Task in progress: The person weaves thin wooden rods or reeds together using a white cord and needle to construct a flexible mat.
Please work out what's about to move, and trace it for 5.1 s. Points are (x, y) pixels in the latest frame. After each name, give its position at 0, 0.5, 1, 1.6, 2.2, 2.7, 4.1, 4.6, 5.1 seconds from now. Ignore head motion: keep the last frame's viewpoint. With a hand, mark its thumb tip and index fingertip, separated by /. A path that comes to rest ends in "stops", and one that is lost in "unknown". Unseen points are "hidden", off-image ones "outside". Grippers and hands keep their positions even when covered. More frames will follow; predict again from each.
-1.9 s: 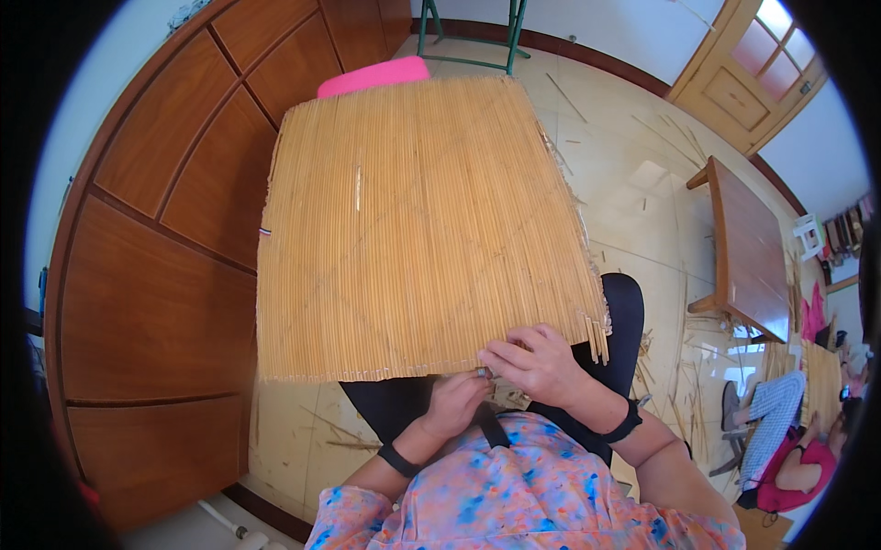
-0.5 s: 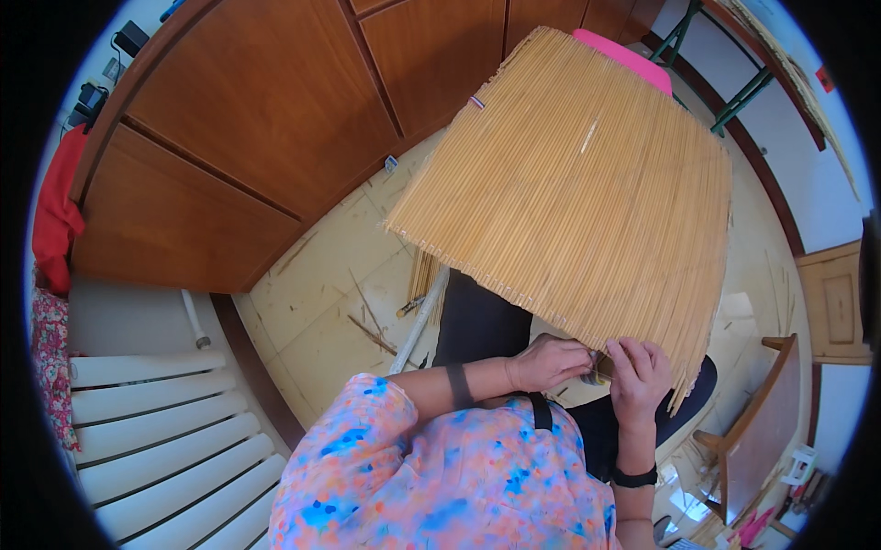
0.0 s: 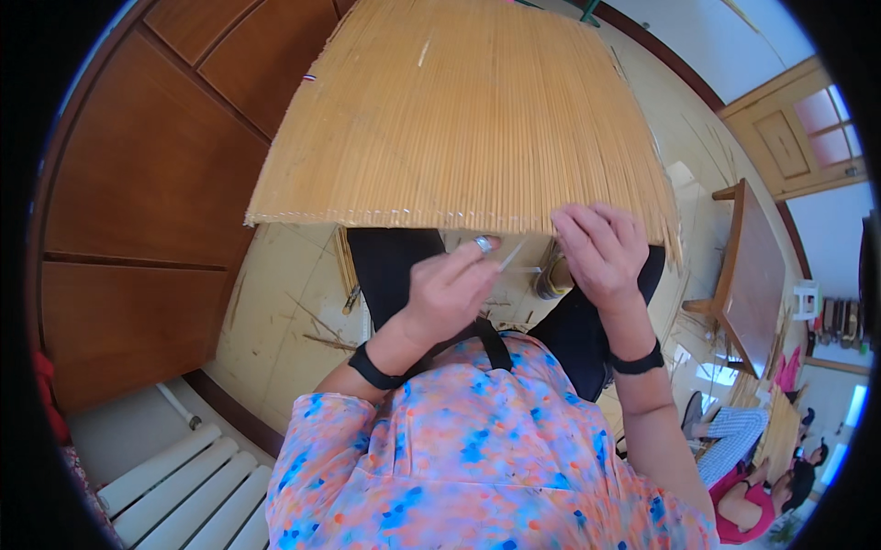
woven reed mat: (471, 99) (467, 28) outside outside outside outside (460, 124) (458, 131) (463, 134)
metal sewing needle: hidden (491, 187) (588, 20) outside outside outside hidden hidden hidden
white cord: (509, 256) (531, 153) outside outside outside outside hidden (511, 304) hidden
left hand: (490, 270)/(492, 265) (481, 205)/(477, 173) (570, 41)/(573, 12) (583, 41)/(588, 9) (590, 38)/(591, 7) (586, 42)/(587, 12) (495, 290)/(501, 278) (496, 294)/(499, 290) (495, 291)/(502, 291)
right hand: (570, 233)/(565, 213) (626, 96)/(641, 65) (649, 1)/outside outside outside outside (533, 293)/(521, 263) (536, 298)/(517, 277) (531, 303)/(515, 278)

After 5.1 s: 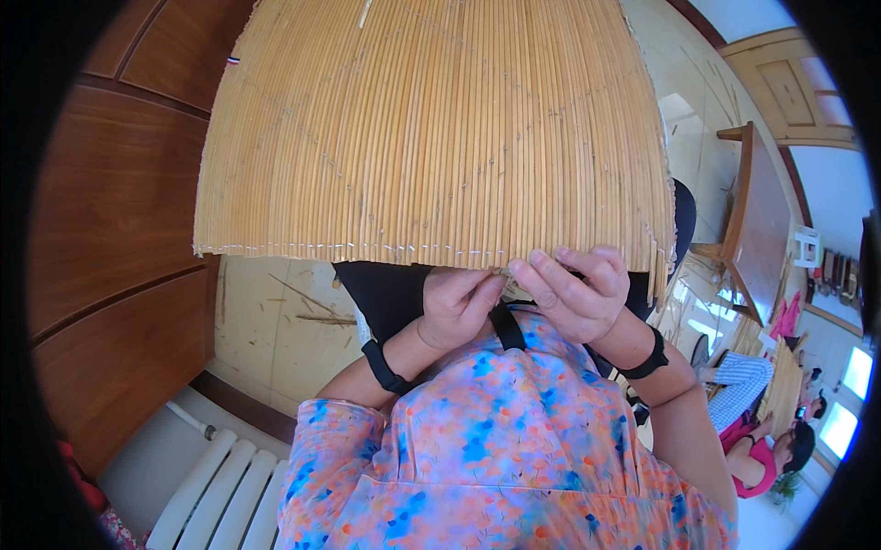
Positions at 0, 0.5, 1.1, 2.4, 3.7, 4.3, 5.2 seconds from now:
woven reed mat: (434, 89) (436, 83) (441, 83) (447, 85) (482, 86) (508, 85) (508, 86)
white cord: hidden hidden hidden (501, 293) hidden (487, 250) (498, 266)
left hand: (495, 273)/(502, 271) (488, 277)/(495, 275) (491, 287)/(495, 268) (500, 254)/(506, 265) (425, 284)/(424, 267) (497, 222)/(494, 215) (514, 190)/(509, 197)
right hand: (540, 292)/(520, 268) (537, 291)/(518, 266) (536, 290)/(518, 265) (535, 278)/(521, 253) (541, 287)/(539, 272) (499, 226)/(481, 243) (499, 236)/(488, 245)

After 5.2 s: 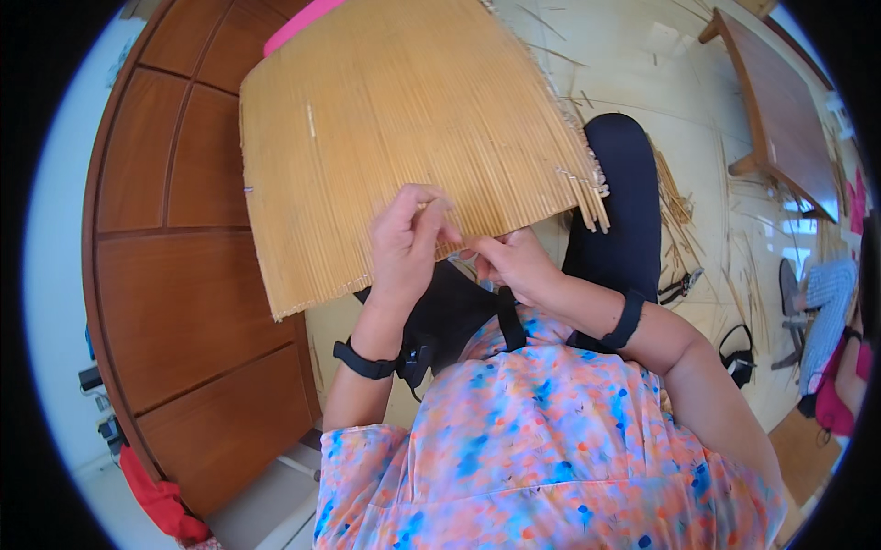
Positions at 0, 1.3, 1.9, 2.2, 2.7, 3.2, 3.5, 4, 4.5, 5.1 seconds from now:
white cord: (465, 268) (439, 217) (421, 206) (423, 207) (422, 206) (423, 206) (423, 206) (423, 206) (472, 264) (489, 276)
left hand: (437, 205)/(438, 212) (399, 224)/(407, 213) (418, 254)/(430, 242) (416, 255)/(426, 246) (416, 256)/(425, 248) (414, 257)/(418, 251) (416, 257)/(421, 250) (419, 258)/(419, 253) (436, 242)/(433, 241) (446, 250)/(439, 249)
right hand: (466, 243)/(464, 254) (477, 244)/(481, 250) (471, 244)/(474, 243) (472, 244)/(473, 243) (471, 247)/(471, 243) (471, 248)/(471, 242) (471, 248)/(471, 243) (471, 248)/(471, 244) (472, 249)/(473, 259) (471, 248)/(479, 266)

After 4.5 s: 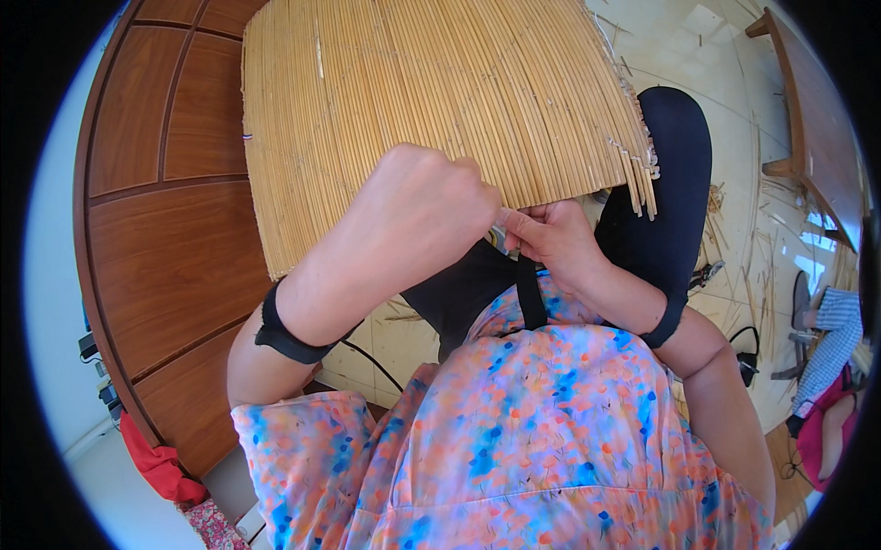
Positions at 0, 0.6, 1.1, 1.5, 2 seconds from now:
woven reed mat: (421, 82) (419, 80) (418, 77) (420, 66) (413, 64)
white cord: (498, 236) (516, 251) (435, 156) (428, 154) (426, 157)
left hand: (458, 207)/(455, 204) (469, 215)/(461, 214) (485, 214)/(479, 207) (488, 217)/(482, 207) (509, 219)/(503, 210)
right hand: (497, 215)/(496, 225) (496, 213)/(503, 234) (501, 211)/(502, 225) (509, 201)/(508, 220) (515, 198)/(513, 221)

